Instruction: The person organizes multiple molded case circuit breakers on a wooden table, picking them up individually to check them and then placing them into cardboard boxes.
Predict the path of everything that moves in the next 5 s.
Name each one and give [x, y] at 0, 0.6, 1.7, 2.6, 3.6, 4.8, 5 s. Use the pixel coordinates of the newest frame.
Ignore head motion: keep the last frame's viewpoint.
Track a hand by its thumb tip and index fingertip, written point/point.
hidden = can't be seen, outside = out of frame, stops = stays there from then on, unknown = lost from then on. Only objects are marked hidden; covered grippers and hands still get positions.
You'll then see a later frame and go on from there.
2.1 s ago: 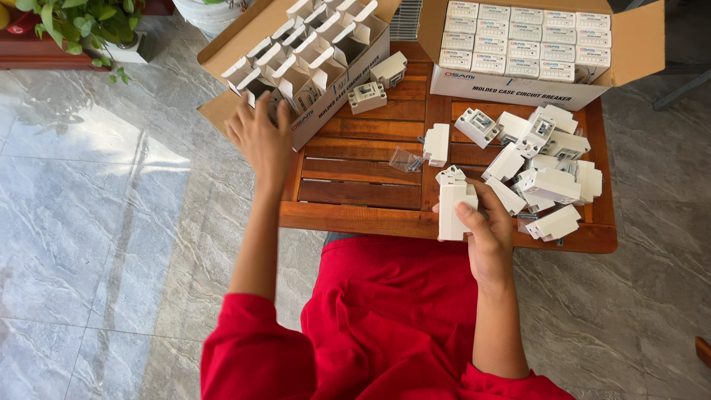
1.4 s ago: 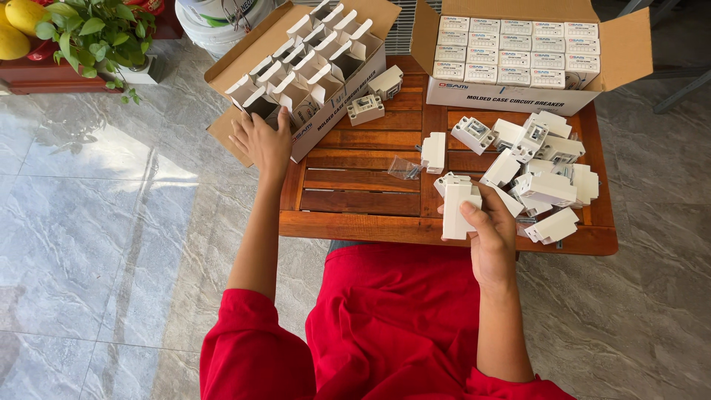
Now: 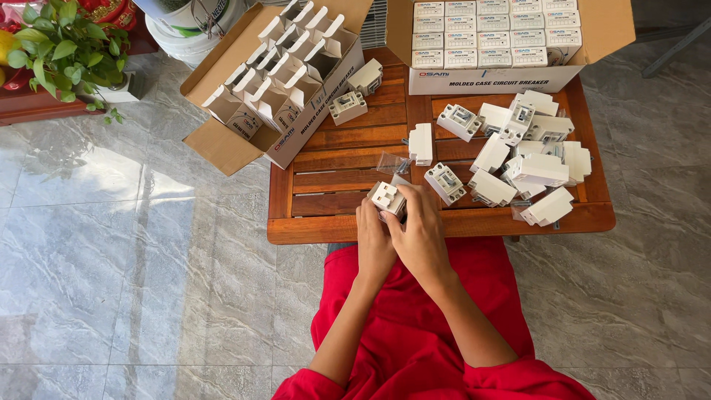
white circuit breaker: [387, 199] [389, 203] [386, 212] [383, 211] [374, 213] hidden hidden
small white product box: [386, 208] [392, 208] [391, 210] [386, 207] [382, 208] [421, 170] [565, 36]
small clear bag of screws: [393, 163] [393, 163] [393, 132] [395, 208] hidden hidden hidden
left hand: [402, 221]/[384, 202] [405, 219]/[382, 184] [406, 223]/[366, 188] [402, 223]/[373, 195] [388, 220]/[381, 208] [407, 197]/[388, 161] [412, 156]/[395, 123]
right hand: [383, 212]/[397, 186] [387, 214]/[389, 194] [400, 126]/[397, 124] [398, 199]/[392, 203] [399, 202]/[396, 182] [430, 178]/[428, 154] [576, 59]/[601, 25]

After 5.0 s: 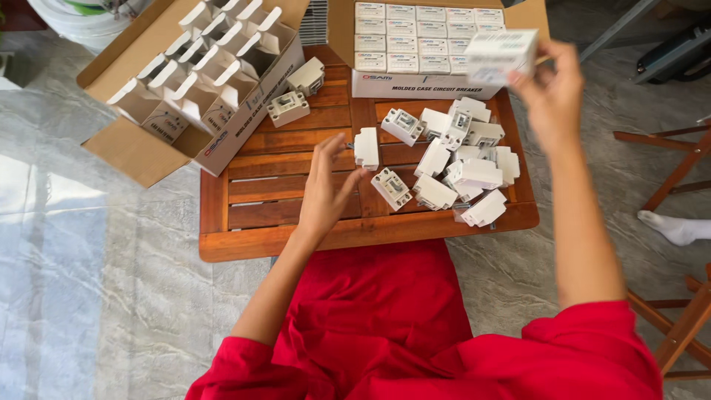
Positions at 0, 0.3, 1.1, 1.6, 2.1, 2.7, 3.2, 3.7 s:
carton of closed breaker boxes: [428, 49] [428, 49] [441, 47] [429, 51] [442, 40] [439, 41] [436, 42] [442, 35]
left hand: [363, 170]/[344, 135] [366, 106]/[334, 75] [367, 46]/[369, 35] [367, 31]/outside [357, 45]/[381, 23] [386, 66]/[388, 51] [383, 38]/[347, 24] outside
right hand: [511, 78]/[532, 48] [522, 67]/[526, 37] [539, 39]/[555, 21] [490, 35]/outside [530, 50]/[523, 28] [499, 69]/[502, 51] [500, 59]/[515, 39] [495, 41]/[488, 41]

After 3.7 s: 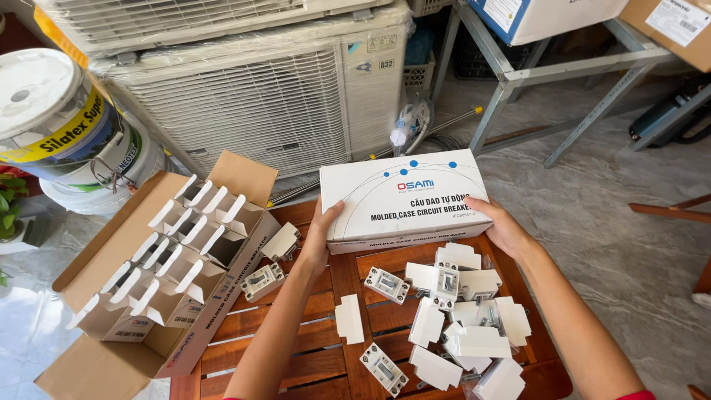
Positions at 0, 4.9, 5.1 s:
carton of open small boxes: [172, 272] [313, 244] [308, 250]
left hand: [353, 194]/[324, 187] [254, 299]/[244, 282] [239, 303]/[237, 295]

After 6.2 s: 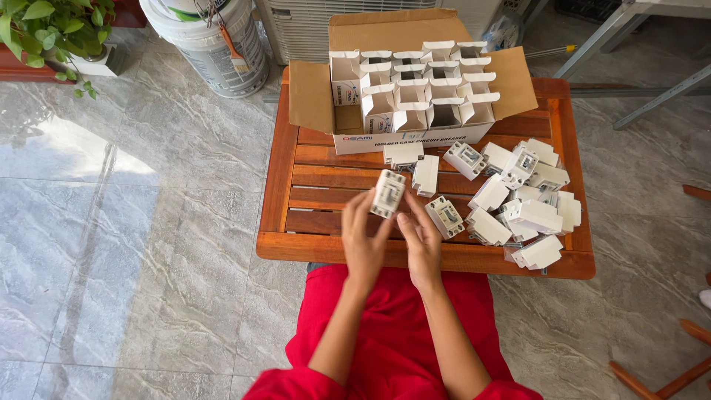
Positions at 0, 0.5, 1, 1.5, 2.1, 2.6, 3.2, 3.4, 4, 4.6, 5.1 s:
white circuit breaker: [388, 193] [422, 213] [429, 221] [435, 223] [430, 228] [426, 237] [430, 244] [431, 242] [435, 248] [430, 243] [424, 233]
left hand: [394, 216]/[375, 192] [418, 242]/[408, 210] [418, 245]/[417, 220] [428, 255]/[418, 221] [432, 258]/[417, 217] [426, 254]/[417, 213] [447, 275]/[422, 217] [441, 269]/[406, 210] [434, 265]/[417, 219] [420, 253]/[411, 215] [408, 241]/[414, 221]
right hand: [399, 216]/[404, 192] [434, 241]/[439, 216] [436, 247]/[450, 220] [451, 252]/[463, 206] [451, 244]/[448, 223] [447, 241]/[432, 246] [446, 250]/[436, 217] [440, 261]/[442, 215] [440, 264]/[444, 235] [431, 262]/[452, 231] [422, 253]/[442, 225]

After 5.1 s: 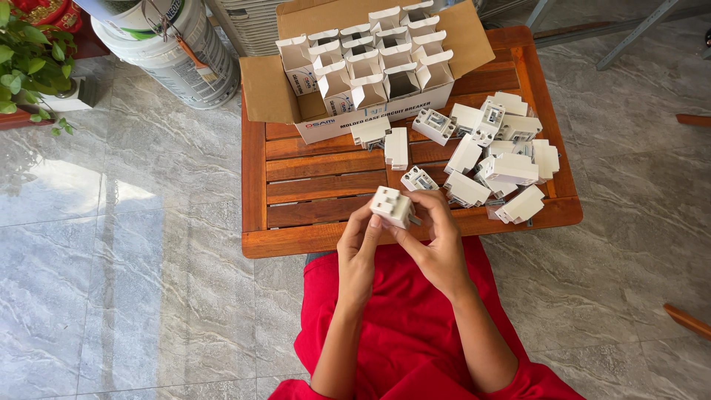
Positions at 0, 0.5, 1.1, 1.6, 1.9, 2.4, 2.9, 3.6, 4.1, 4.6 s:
white circuit breaker: [392, 208] [411, 203] [409, 211] [374, 203] [367, 209] [365, 211] [358, 211] [350, 207] stops
small white product box: [298, 67] [295, 59] [326, 163] [364, 217] [366, 214] [364, 214] [362, 209] [353, 205] stops
small clear bag of screws: hidden hidden hidden hidden hidden hidden hidden [528, 125] [359, 212] hidden
left hand: [374, 218]/[378, 198] [311, 66]/[292, 61] [329, 166]/[311, 144] [385, 227]/[359, 196] [387, 227]/[363, 195] [385, 234]/[360, 198] [388, 222]/[348, 188] [381, 217]/[337, 187] [377, 216]/[335, 185] [387, 225]/[315, 192]
right hand: [390, 227]/[404, 196] [403, 225]/[425, 194] [411, 232]/[427, 195] [369, 216]/[380, 186] [360, 220]/[365, 198] [362, 222]/[366, 205] [404, 198]/[405, 195] [525, 126]/[529, 124] [365, 212]/[359, 213] [378, 213]/[354, 199]

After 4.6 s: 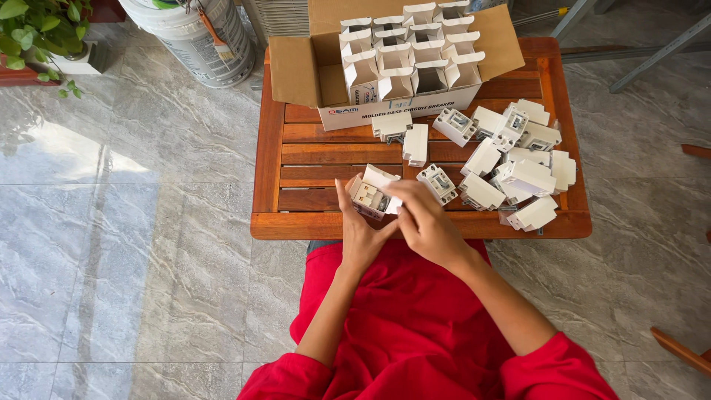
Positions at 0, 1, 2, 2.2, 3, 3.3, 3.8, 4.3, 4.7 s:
small white product box: [374, 194] [370, 197] [316, 89] [316, 35] [333, 51] [331, 59] stops
white circuit breaker: [437, 183] [437, 183] [437, 183] [437, 183] [437, 183] [430, 173] [430, 173] [411, 218] [418, 227]
left hand: [406, 220]/[338, 180] [387, 212]/[354, 179] [317, 107]/[305, 80] [314, 53]/[307, 18] [317, 55]/[324, 34] [346, 83]/[340, 62] [412, 179]/[415, 153] [399, 217]/[406, 189] [406, 224]/[416, 199]
right hand: [403, 206]/[382, 190] [372, 206]/[368, 203] [362, 140]/[361, 116] [355, 123]/[350, 99] [362, 122]/[352, 100] [411, 152]/[431, 126] [415, 180]/[444, 163] [417, 247]/[430, 207] [425, 259]/[438, 206]

